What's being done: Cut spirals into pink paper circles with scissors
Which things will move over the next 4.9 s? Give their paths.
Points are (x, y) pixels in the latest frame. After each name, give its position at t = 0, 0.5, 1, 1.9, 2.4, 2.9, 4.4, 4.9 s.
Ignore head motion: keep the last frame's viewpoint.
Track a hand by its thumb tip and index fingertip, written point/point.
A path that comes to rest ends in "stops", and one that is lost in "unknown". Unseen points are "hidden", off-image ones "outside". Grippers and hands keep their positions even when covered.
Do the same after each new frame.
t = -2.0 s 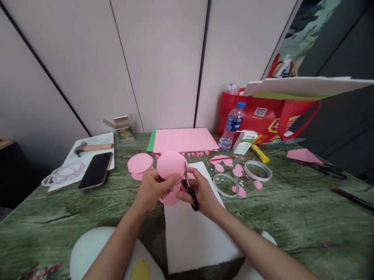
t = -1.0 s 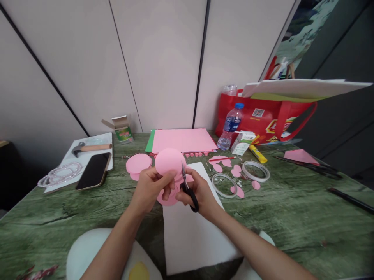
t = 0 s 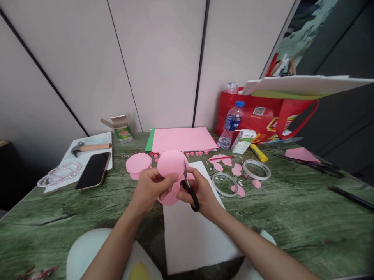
left hand: (177, 175)/(171, 186) (175, 174)/(170, 183) (178, 173)/(173, 184) (177, 174)/(173, 183) (174, 172)/(171, 179) (179, 178)/(172, 188) (173, 172)/(170, 180) (177, 178)/(169, 189)

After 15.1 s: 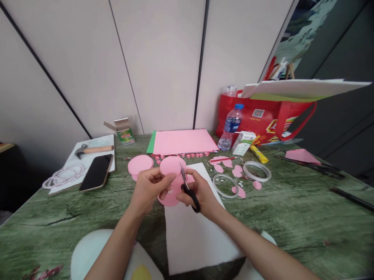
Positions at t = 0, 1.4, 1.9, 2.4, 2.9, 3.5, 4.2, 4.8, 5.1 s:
left hand: (176, 175)/(169, 185) (176, 177)/(170, 187) (173, 174)/(166, 186) (167, 168)/(165, 176) (176, 174)/(172, 190) (180, 177)/(172, 195) (178, 175)/(170, 193) (173, 173)/(165, 192) (166, 167)/(166, 176)

